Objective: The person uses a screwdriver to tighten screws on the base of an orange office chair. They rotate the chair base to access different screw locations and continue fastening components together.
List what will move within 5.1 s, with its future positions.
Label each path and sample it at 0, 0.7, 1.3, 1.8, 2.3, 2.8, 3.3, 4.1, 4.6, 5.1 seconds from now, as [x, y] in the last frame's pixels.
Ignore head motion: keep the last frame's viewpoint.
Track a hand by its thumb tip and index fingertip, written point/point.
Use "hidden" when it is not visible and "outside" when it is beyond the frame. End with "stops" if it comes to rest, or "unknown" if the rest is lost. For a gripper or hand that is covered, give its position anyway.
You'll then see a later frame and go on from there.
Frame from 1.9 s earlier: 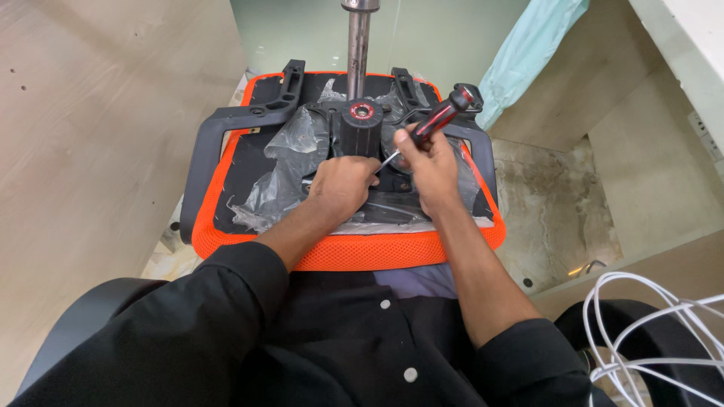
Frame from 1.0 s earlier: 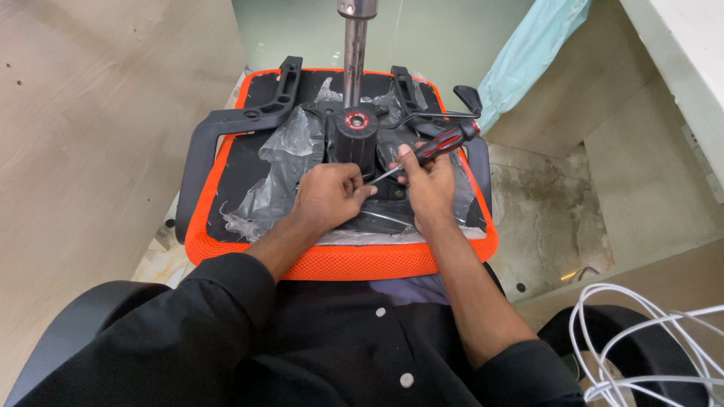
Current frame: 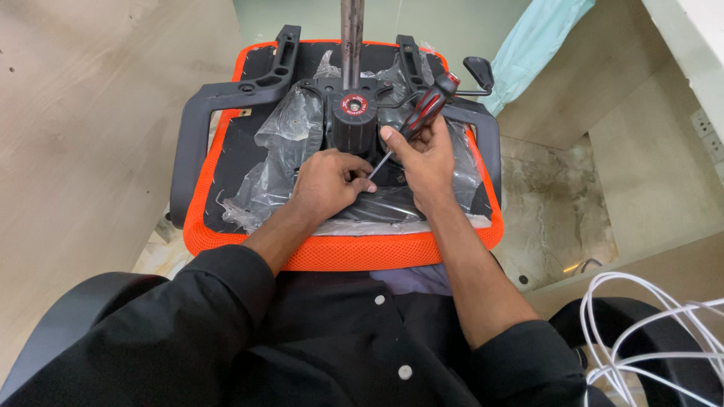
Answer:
red and black screwdriver: [417, 120] [423, 126] [418, 128] [415, 128] [418, 135] [420, 139] [412, 131] [416, 137] [413, 143] [418, 134]
left hand: [372, 188]/[368, 170] [372, 183]/[363, 173] [373, 186]/[368, 170] [364, 181]/[364, 169] [366, 181]/[364, 168] [364, 180]/[361, 171] [366, 177]/[369, 163] [365, 172]/[366, 163] [368, 183]/[365, 167] [362, 176]/[367, 167]
right hand: [389, 132]/[405, 117] [393, 139]/[409, 126] [397, 140]/[407, 125] [396, 143]/[409, 124] [388, 148]/[403, 133] [391, 142]/[401, 135] [386, 147]/[398, 129] [386, 147]/[394, 134] [390, 150]/[396, 135] [399, 149]/[413, 123]

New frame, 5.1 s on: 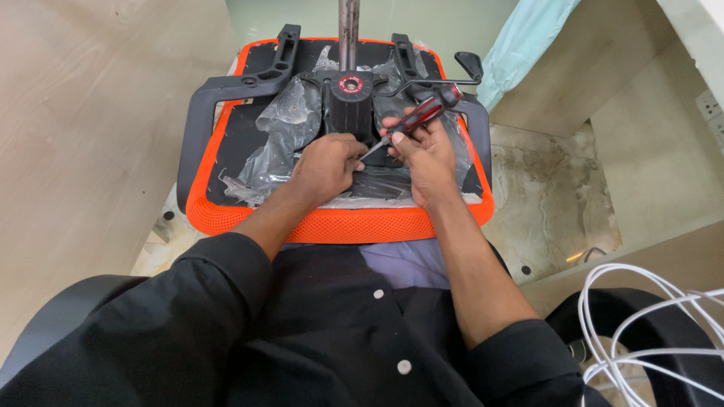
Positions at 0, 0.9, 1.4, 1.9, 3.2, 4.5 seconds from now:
red and black screwdriver: [414, 120] [415, 120] [408, 115] [404, 108] [406, 112] [409, 127]
left hand: [360, 163]/[364, 154] [366, 163]/[367, 153] [364, 161]/[366, 150] [375, 152]/[369, 143] [365, 148]/[370, 140] [372, 161]/[366, 146]
right hand: [396, 135]/[409, 109] [383, 130]/[400, 114] [381, 138]/[396, 111] [382, 132]/[396, 107] [385, 136]/[396, 112] [392, 135]/[403, 115]

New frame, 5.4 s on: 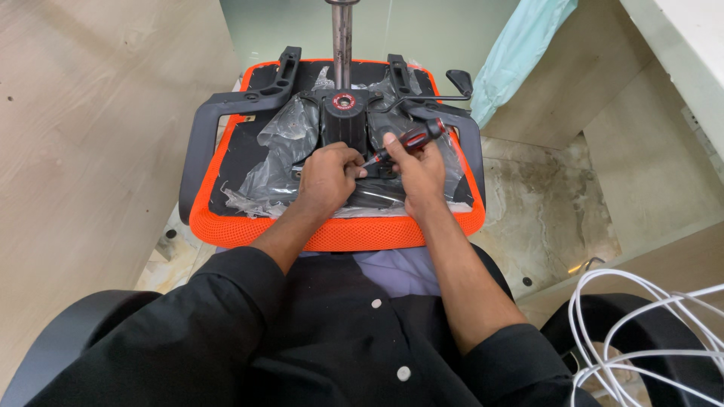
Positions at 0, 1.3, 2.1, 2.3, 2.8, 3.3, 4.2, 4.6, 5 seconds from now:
red and black screwdriver: [405, 144] [404, 143] [405, 143] [403, 133] [399, 139] [404, 139] [400, 129] stops
right hand: [390, 140]/[401, 137] [393, 140]/[403, 134] [386, 141]/[401, 136] [387, 148]/[403, 126] [381, 149]/[395, 128] [387, 144]/[402, 131] [381, 145]/[390, 126] [375, 154]/[386, 132] [379, 150]/[389, 133]

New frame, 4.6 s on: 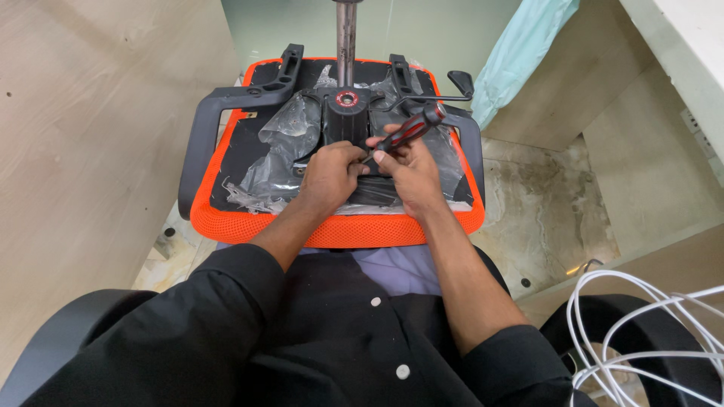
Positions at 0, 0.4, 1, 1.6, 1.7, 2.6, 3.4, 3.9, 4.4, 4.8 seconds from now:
red and black screwdriver: [403, 133] [404, 132] [402, 133] [400, 133] [400, 130] [403, 135] [402, 134] [409, 119] stops
orange and black office chair: [340, 139] [339, 140] [337, 138] [336, 134] [337, 134] [337, 118] stops
left hand: [366, 166]/[365, 158] [365, 168]/[362, 162] [364, 170]/[361, 163] [363, 170]/[357, 158] [362, 171]/[356, 160] [364, 134]/[346, 94] [359, 133]/[342, 102] [374, 171]/[361, 165] [362, 164]/[363, 152] [368, 164]/[369, 153]
right hand: [375, 154]/[387, 132] [379, 150]/[390, 133] [378, 145]/[385, 142] [378, 142]/[384, 141] [378, 142]/[384, 139] [382, 142]/[385, 142] [383, 140]/[386, 142] [386, 125]/[396, 123] [388, 135]/[399, 119] [387, 139]/[396, 124]

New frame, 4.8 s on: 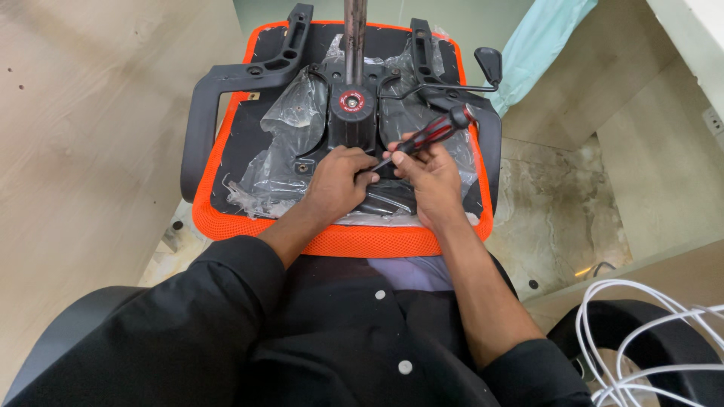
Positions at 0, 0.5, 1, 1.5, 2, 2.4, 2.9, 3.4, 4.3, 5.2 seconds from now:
right hand: [396, 156]/[406, 138] [399, 152]/[408, 141] [390, 153]/[401, 143] [394, 151]/[399, 143] [399, 156]/[411, 138] [402, 150]/[416, 141] [411, 151]/[433, 134] [404, 156]/[429, 129] [403, 156]/[423, 132] [395, 157]/[425, 124]

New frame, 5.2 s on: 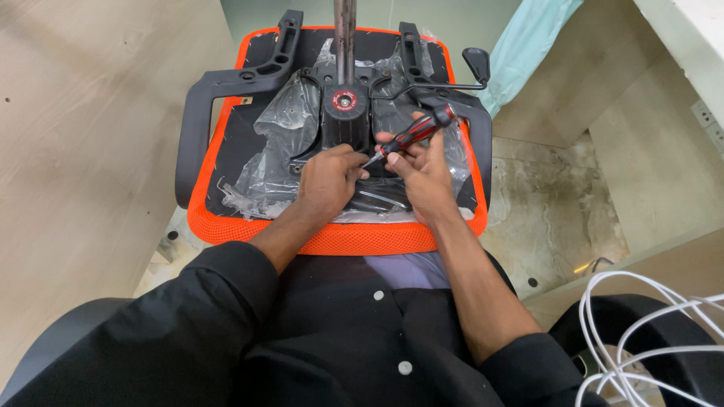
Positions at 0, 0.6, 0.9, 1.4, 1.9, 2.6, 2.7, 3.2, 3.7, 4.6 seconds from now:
right hand: [388, 155]/[416, 121] [376, 151]/[390, 143] [385, 157]/[395, 130] [383, 153]/[398, 127] [381, 149]/[390, 137] [386, 152]/[396, 130] [392, 154]/[400, 125] [383, 159]/[394, 131] [388, 154]/[402, 128] [392, 149]/[407, 128]

